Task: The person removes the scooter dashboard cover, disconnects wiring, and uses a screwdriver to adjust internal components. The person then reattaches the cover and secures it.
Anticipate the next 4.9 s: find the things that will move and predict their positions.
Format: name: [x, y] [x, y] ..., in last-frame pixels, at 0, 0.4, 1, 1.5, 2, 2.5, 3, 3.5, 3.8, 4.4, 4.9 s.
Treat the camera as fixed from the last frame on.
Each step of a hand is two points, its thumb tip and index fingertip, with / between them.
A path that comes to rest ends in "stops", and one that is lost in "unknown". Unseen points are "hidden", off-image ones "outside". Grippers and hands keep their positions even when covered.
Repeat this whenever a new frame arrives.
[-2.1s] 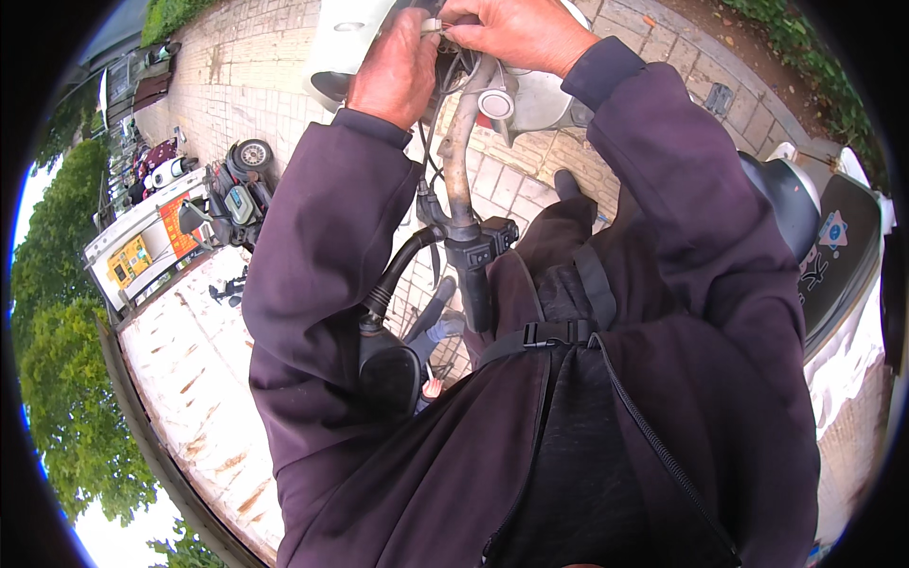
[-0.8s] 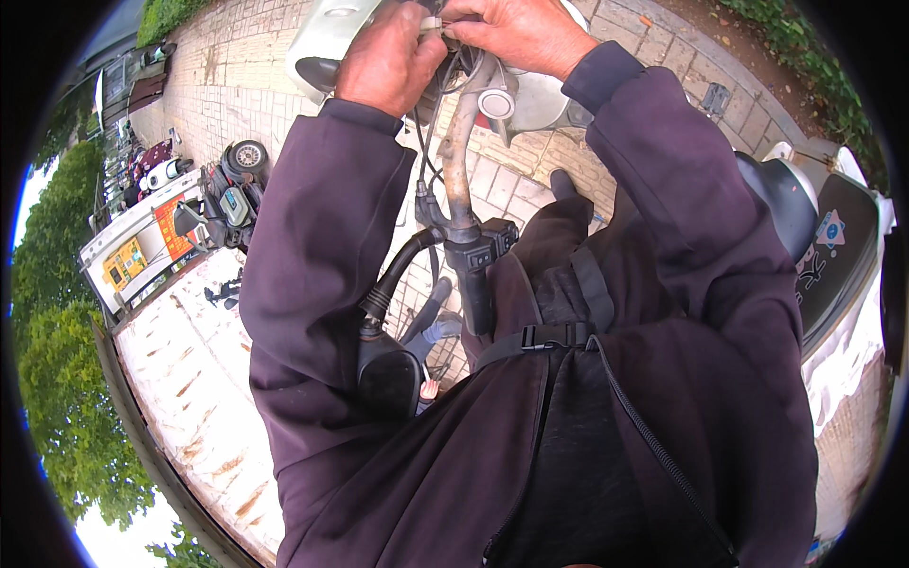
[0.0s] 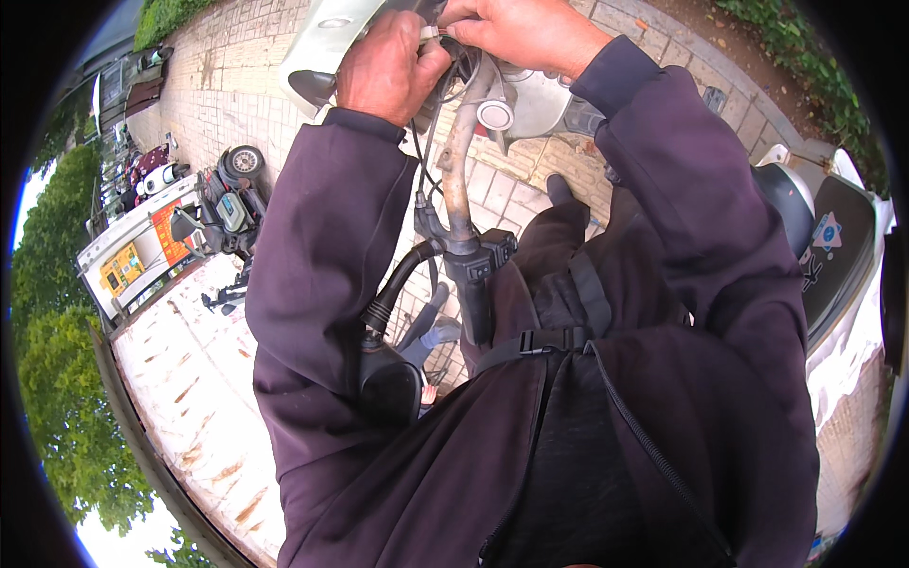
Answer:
silver dashboard cover with green circuit board: [334, 35] [343, 35] [357, 27] [364, 26] [359, 37] [359, 36] [335, 36] [320, 45] [282, 58] [222, 58] [180, 101]
left hand: [434, 46]/[421, 23] [442, 49]/[421, 27] [435, 55]/[419, 35] [444, 59]/[431, 36] [457, 56]/[431, 34] [456, 53]/[443, 36] [406, 57]/[393, 31] [399, 63]/[388, 37] [373, 46]/[354, 17] [256, 247]/[226, 207] [269, 347]/[259, 323]
right hand: [461, 25]/[460, 23] [443, 33]/[462, 43] [461, 53]/[457, 42] [432, 48]/[455, 67] [432, 34]/[466, 60] [443, 30]/[465, 60] [457, 22]/[452, 45] outside outside/[298, 0] unknown

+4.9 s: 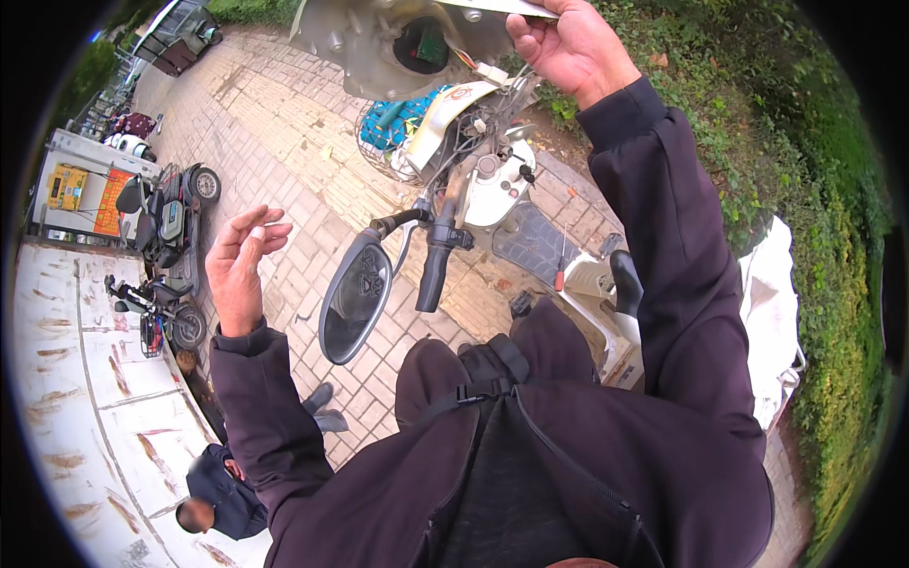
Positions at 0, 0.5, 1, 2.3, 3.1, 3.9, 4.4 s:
silver dashboard cover with green circuit board: [412, 40] [225, 282] [245, 436] [291, 415] [308, 344] [247, 274] [254, 214]
left hand: [257, 229]/[264, 206] [215, 348]/[179, 306] [231, 492]/[219, 472] [259, 431]/[268, 418] [273, 424]/[287, 419] [286, 345]/[282, 327] [262, 300]/[268, 279]
right hand: outside [308, 106]/[288, 137] [229, 476]/[234, 460] [335, 398]/[339, 383] [354, 383]/[343, 388] [277, 302]/[286, 309] [265, 262]/[279, 268]

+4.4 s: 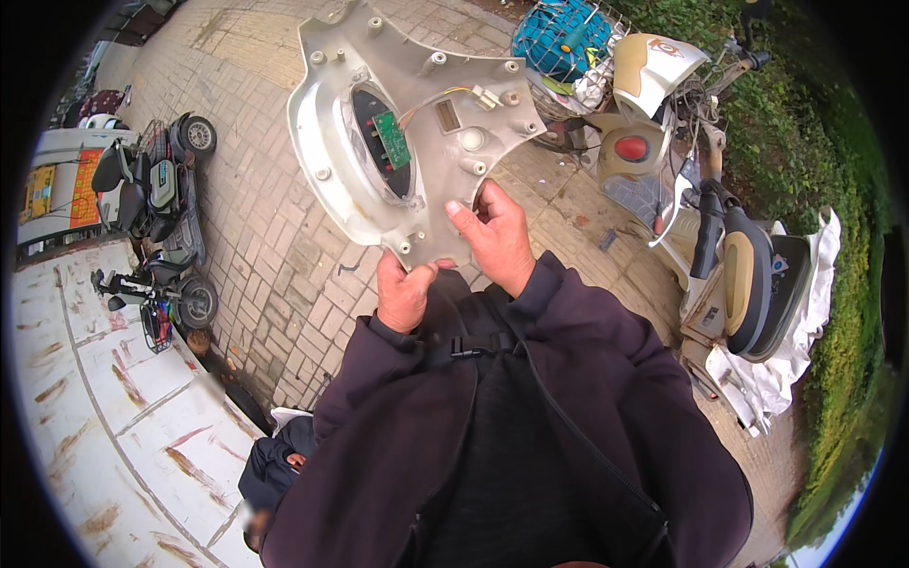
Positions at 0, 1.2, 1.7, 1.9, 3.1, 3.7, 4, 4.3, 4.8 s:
silver dashboard cover with green circuit board: [409, 131] [364, 121] [372, 114] [370, 117] [360, 143] [356, 142] [362, 142] [363, 139] [358, 149]
left hand: [427, 266]/[435, 232] [291, 226]/[324, 195] [286, 207]/[310, 179] [304, 204]/[306, 184] [306, 216]/[299, 193] [291, 207]/[290, 187] [285, 191]/[289, 168] [291, 191]/[294, 169] [307, 194]/[313, 168]
right hand: [449, 207]/[466, 215] [471, 93]/[474, 121] [480, 129]/[476, 113] [480, 145]/[473, 124] [380, 139]/[398, 104] [462, 113]/[474, 100] [453, 136]/[443, 145] [454, 131]/[456, 134] [368, 110]/[378, 119]

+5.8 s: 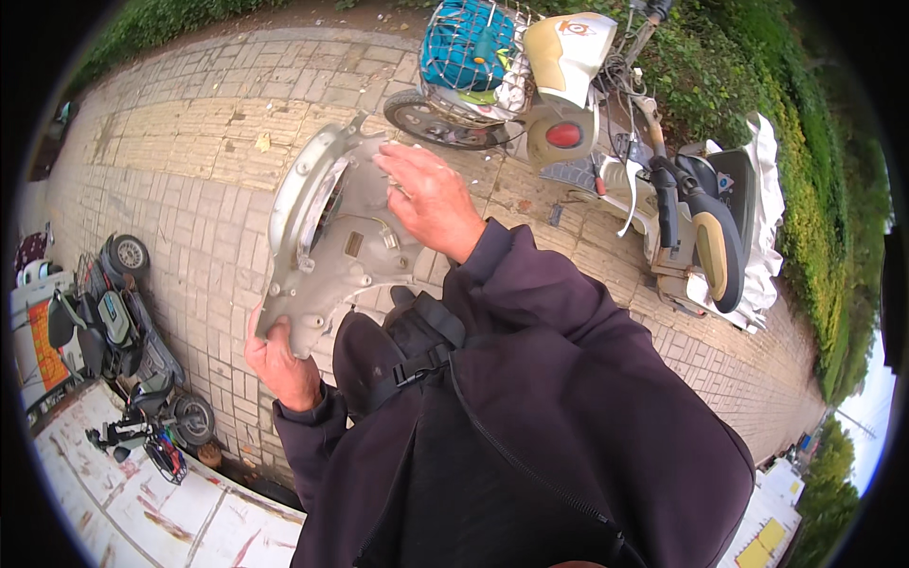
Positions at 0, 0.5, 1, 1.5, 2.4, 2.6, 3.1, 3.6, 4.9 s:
silver dashboard cover with green circuit board: [338, 227] [334, 156] [398, 27] outside outside outside outside outside outside
gold and silver front cowl with orange logo: [570, 51] [570, 51] [570, 51] [569, 47] [560, 29] stops
left hand: [281, 320]/[276, 294] [260, 249]/[272, 245] [293, 76]/[307, 62] outside outside outside outside outside outside
right hand: [392, 190]/[379, 165] [499, 212]/[500, 202] [549, 132]/[556, 117] [574, 85]/[592, 85] [575, 65]/[586, 55] [566, 65]/[577, 53] [567, 68]/[582, 61] [554, 72]/[575, 69] [555, 60]/[563, 58]

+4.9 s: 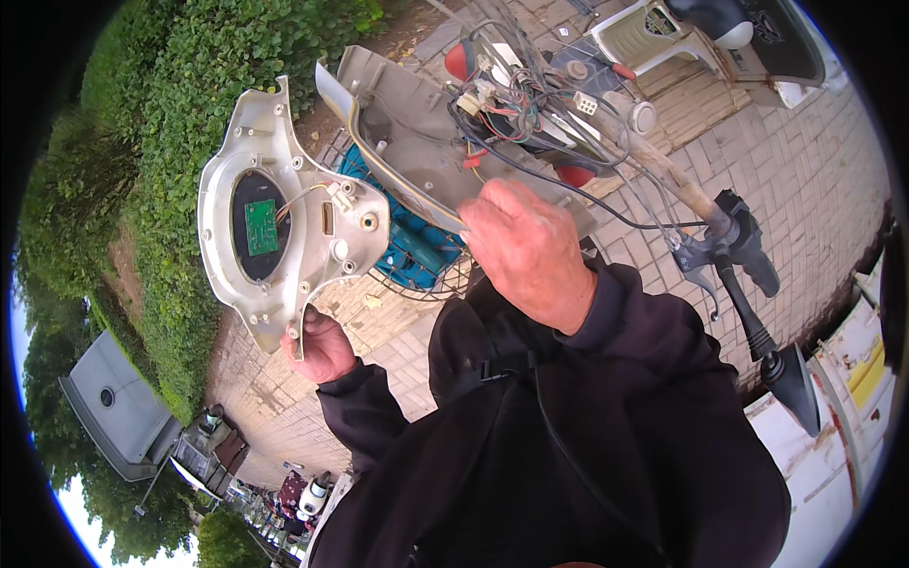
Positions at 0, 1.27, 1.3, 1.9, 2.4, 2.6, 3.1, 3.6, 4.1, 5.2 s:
silver dashboard cover with green circuit board: [288, 216] [283, 219] [285, 221] [327, 238] [313, 242] [299, 246] [280, 247] [284, 236] [295, 243] [315, 292]
gold and silver front cowl with orange logo: [405, 163] [409, 158] [411, 155] [461, 130] [415, 161] [387, 177] [390, 196] [403, 183] [412, 178] [423, 198]
left hand: [287, 337]/[284, 310] [296, 324]/[295, 304] [298, 323]/[297, 306] [336, 329]/[336, 327] [320, 332]/[322, 327] [305, 337]/[310, 334] [290, 345]/[290, 325] [297, 339]/[297, 330] [305, 336]/[302, 324] [327, 386]/[319, 369]
right hand: [480, 235]/[484, 230] [493, 218]/[492, 200] [498, 213]/[497, 195] [581, 151]/[571, 132] [510, 196]/[520, 194] [467, 229]/[471, 220] [451, 270]/[449, 261] [472, 223]/[473, 208] [487, 205]/[483, 163] [596, 298]/[586, 284]

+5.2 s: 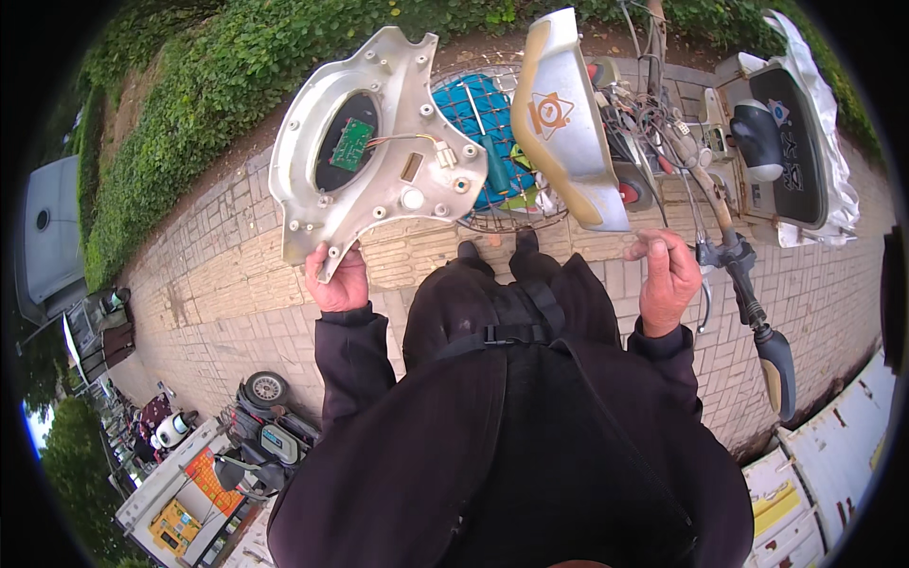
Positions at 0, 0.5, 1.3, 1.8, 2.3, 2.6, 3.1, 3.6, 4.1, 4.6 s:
silver dashboard cover with green circuit board: [376, 153] [361, 150] [302, 178] [322, 173] [328, 163] [338, 156] [336, 148] [355, 157] [364, 161] [366, 169]
left hand: [318, 251]/[320, 230] [307, 244]/[305, 224] [295, 256]/[281, 235] [287, 258]/[280, 235] [282, 253]/[280, 230] [289, 248]/[295, 241] [295, 246]/[295, 244] [299, 250]/[302, 249] [299, 248]/[301, 225] [309, 243]/[317, 228]
right hand: [655, 240]/[642, 236] [585, 237]/[584, 218] [529, 252]/[530, 239] [519, 249]/[521, 238] [524, 248]/[524, 236] [529, 249]/[528, 236] [512, 256]/[512, 237] [491, 254]/[491, 242] [500, 246]/[500, 234] [495, 266]/[496, 210]

